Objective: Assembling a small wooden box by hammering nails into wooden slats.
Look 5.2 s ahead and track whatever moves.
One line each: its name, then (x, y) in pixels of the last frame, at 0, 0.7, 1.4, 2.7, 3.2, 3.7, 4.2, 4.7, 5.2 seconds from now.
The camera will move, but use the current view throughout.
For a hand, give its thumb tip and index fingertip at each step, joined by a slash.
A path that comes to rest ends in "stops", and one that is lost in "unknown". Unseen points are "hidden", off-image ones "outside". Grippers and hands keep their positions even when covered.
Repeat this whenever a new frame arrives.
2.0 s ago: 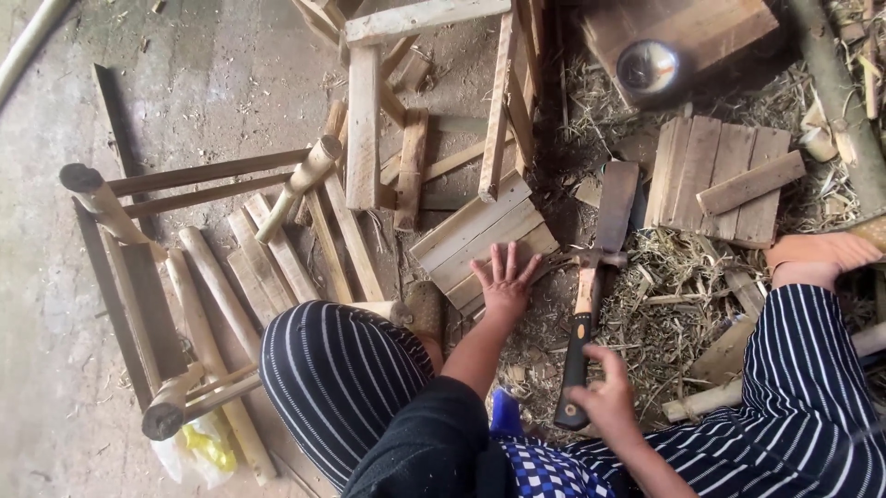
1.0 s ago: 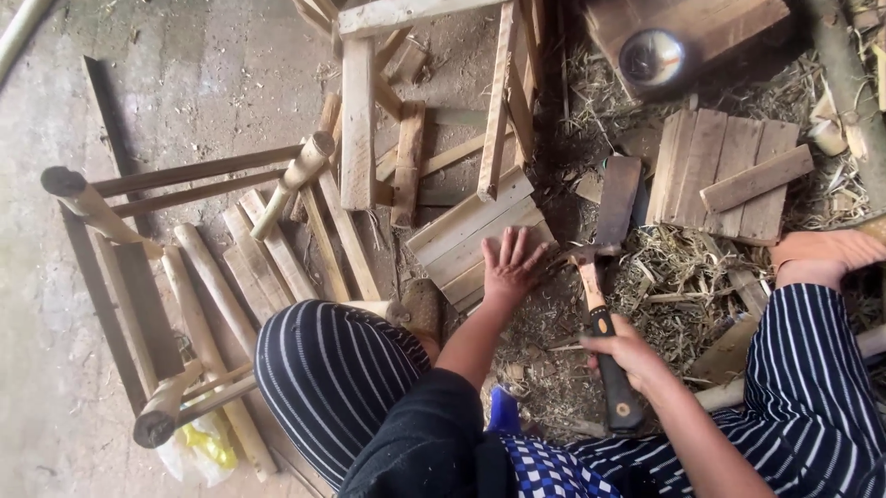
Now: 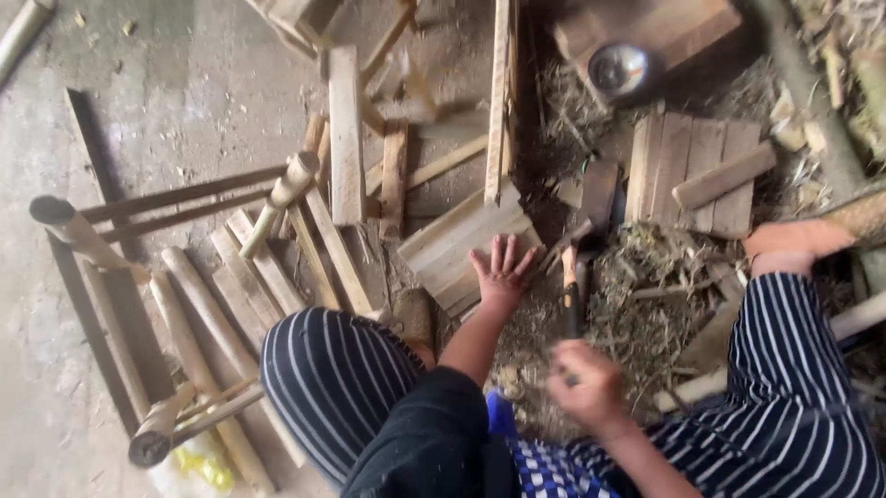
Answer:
claw hammer with black grip: (572, 302) (611, 276) (600, 311) (599, 332) (611, 317) (607, 321) (606, 326) (608, 323) (608, 313)
square slatted wooden panel: (469, 249) (471, 253) (474, 250) (483, 259) (482, 265) (475, 306) (468, 281) (479, 299) (500, 316)
left hand: (529, 284)/(532, 249) (533, 290)/(535, 254) (533, 284)/(539, 250) (430, 249)/(399, 256) (414, 265)/(409, 271) (405, 305)/(406, 316) (417, 298)/(395, 305) (467, 327)/(420, 335) (528, 322)/(498, 285)
right hand: (557, 365)/(559, 377) (636, 308)/(635, 306) (583, 316)/(586, 305) (591, 349)/(590, 316) (593, 336)/(609, 301) (588, 337)/(600, 300) (588, 339)/(597, 303) (593, 335)/(600, 301) (596, 325)/(603, 291)

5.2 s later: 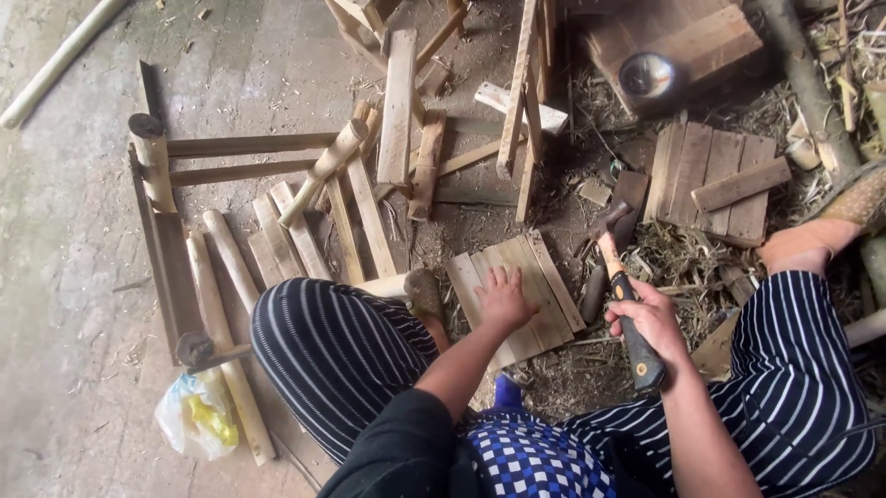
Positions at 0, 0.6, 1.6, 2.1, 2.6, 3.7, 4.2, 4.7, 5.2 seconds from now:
claw hammer with black grip: (622, 290) (591, 263) (586, 302) (571, 324) (580, 293) (587, 273) (591, 268) (574, 273) (579, 276)
square slatted wooden panel: (515, 297) (514, 310) stops
left hand: (542, 304)/(516, 269) (553, 291)/(510, 247) stops
right hand: (609, 303)/(617, 276) (582, 275)/(585, 251) (582, 322)/(586, 288) (571, 358)/(581, 321) (575, 314)/(577, 283) (586, 287)/(578, 272) (586, 288)/(588, 262) (576, 292)/(572, 267) (581, 292)/(573, 269)

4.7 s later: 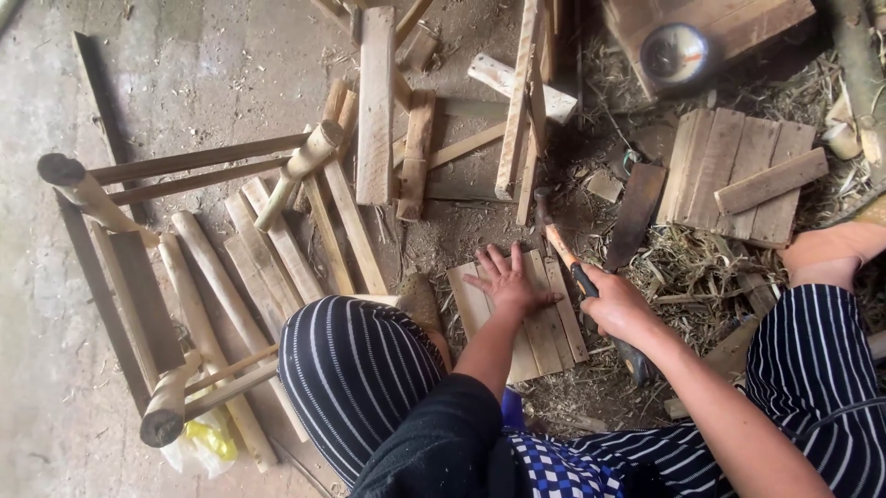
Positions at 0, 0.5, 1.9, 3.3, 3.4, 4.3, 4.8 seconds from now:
claw hammer with black grip: (584, 281) (589, 281) (614, 290) (607, 239) stops
right hand: (587, 306)/(581, 271) (592, 301)/(582, 269) (607, 295)/(607, 281) (635, 240)/(637, 238) (633, 224)/(634, 220) (642, 228)/(637, 235) (639, 230)/(630, 233)

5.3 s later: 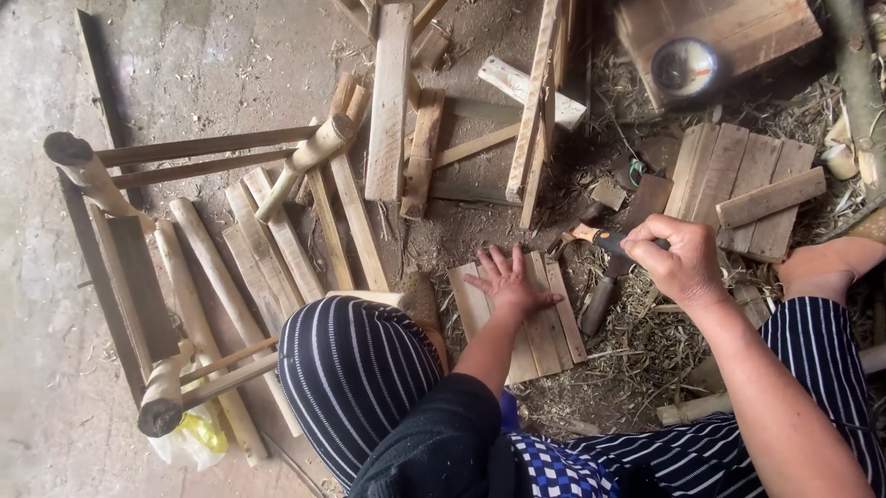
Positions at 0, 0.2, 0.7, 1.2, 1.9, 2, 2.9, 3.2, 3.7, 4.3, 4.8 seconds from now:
claw hammer with black grip: (606, 241) (603, 245) (598, 245) (617, 246) (646, 227) (634, 238) (642, 252) (648, 259) (640, 256) (634, 257) (631, 260)
left hand: (560, 299)/(515, 245) (560, 299)/(515, 245) (560, 299)/(516, 245) (563, 297)/(518, 247) (562, 297)/(519, 248) (562, 298)/(518, 248) (548, 260)/(547, 236) (552, 251)/(551, 246) (541, 257)/(542, 251) (533, 270)/(508, 232) (556, 295)/(514, 242)
right hand: (630, 246)/(626, 251) (622, 255)/(618, 260) (616, 256)/(621, 272) (667, 233)/(661, 246) (735, 198)/(717, 209) (691, 209)/(684, 226) (741, 259)/(741, 275) (744, 270)/(738, 278) (711, 257)/(700, 269) (696, 255)/(685, 263) (673, 259)/(663, 270)

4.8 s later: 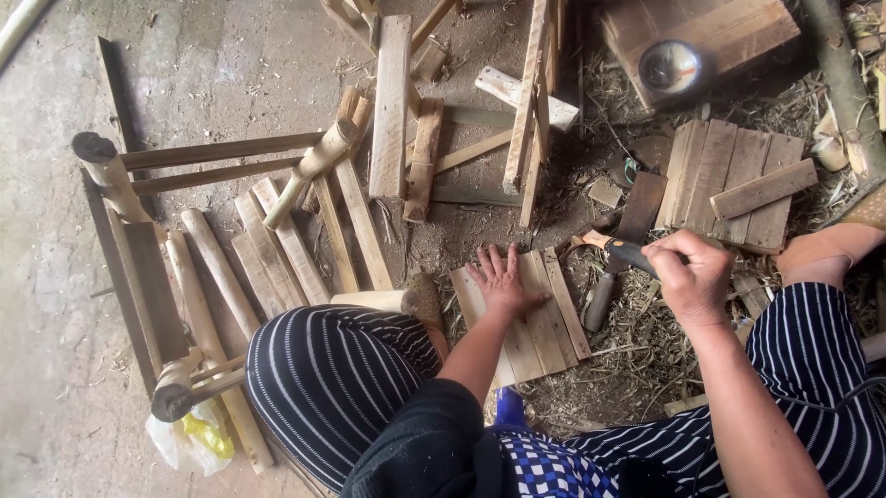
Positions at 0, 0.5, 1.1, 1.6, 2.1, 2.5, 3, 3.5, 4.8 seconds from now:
claw hammer with black grip: (619, 249) (594, 252) (597, 254) (603, 259) (604, 252) (579, 249) (573, 246) (568, 248) (569, 239)
right hand: (658, 246)/(650, 257) (606, 267)/(610, 278) (621, 272)/(626, 284) (613, 285)/(631, 279) (633, 271)/(632, 266) (598, 291)/(597, 289) (606, 284)/(597, 286) (594, 290)/(588, 289) (583, 267)/(580, 243)

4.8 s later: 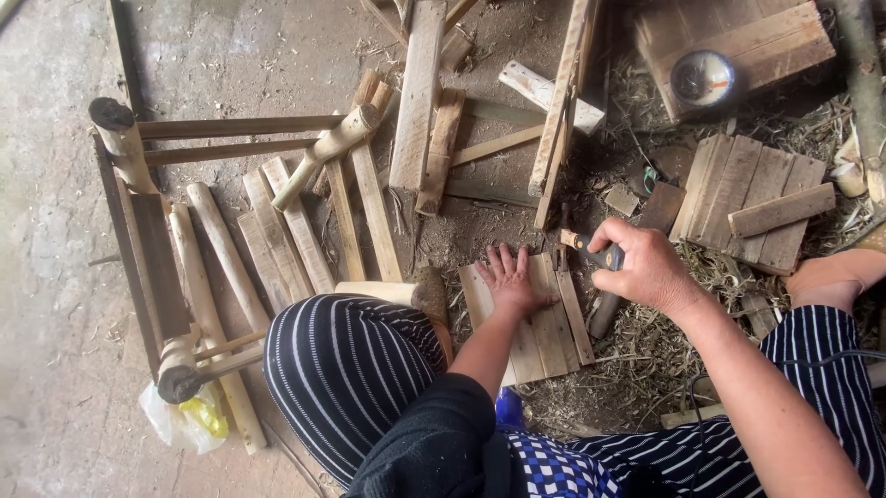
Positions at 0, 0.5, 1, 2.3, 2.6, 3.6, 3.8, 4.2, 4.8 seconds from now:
claw hammer with black grip: (587, 248) (587, 236) (579, 233) (581, 243) (608, 199) (582, 231) (586, 229) (584, 232) (577, 250)
right hand: (599, 277)/(598, 252) (599, 249)/(598, 228) (590, 240)/(590, 232) (584, 278)/(591, 271) (633, 186)/(632, 189) (585, 253)/(595, 250) (595, 246)/(602, 246) (590, 251)/(600, 246) (582, 282)/(592, 284)

